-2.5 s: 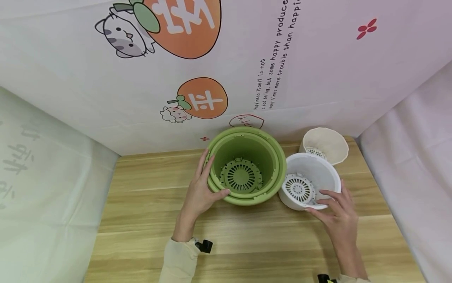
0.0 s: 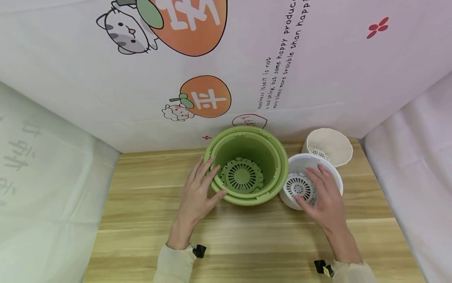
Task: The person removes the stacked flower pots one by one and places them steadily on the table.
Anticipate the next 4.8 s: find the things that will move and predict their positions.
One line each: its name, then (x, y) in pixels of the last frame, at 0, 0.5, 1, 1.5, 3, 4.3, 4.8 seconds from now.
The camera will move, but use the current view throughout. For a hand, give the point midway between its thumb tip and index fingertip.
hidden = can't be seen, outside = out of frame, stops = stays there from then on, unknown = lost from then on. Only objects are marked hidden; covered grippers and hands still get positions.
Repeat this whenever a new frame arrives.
green plastic flower pot: (246, 165) (246, 165) (246, 165) (245, 165) (244, 164) (241, 161) (242, 157)
left hand: (227, 178) (232, 182) (233, 184) (237, 190) (236, 197) (238, 195) (238, 188)
right hand: (305, 184) (295, 176) (284, 172) (280, 171) stops

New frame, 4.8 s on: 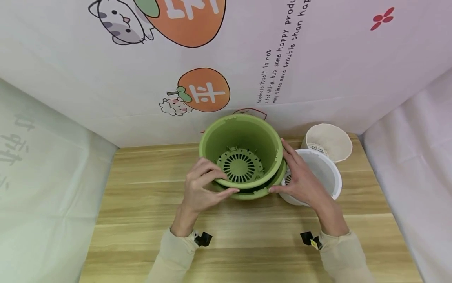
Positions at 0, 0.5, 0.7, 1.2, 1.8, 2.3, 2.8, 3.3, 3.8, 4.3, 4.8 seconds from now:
green plastic flower pot: (241, 153) (241, 150) (241, 149) (238, 145) (231, 144) (230, 142) (228, 138) (225, 136) (205, 128) (182, 126) (166, 127)
left hand: (237, 184) (235, 182) (234, 180) (231, 177) (224, 175) (222, 174) (219, 172) (213, 174) (197, 171) (180, 167) (166, 167)

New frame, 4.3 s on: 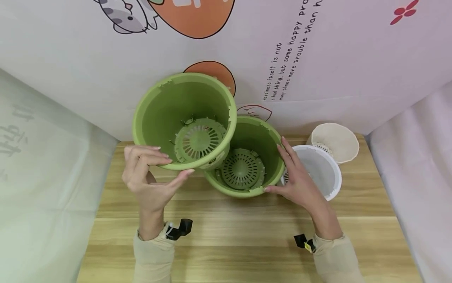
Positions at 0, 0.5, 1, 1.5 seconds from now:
green plastic flower pot: (186, 123) (169, 124) (154, 124) (145, 125)
left hand: (183, 165) (168, 165) (157, 164) (152, 166)

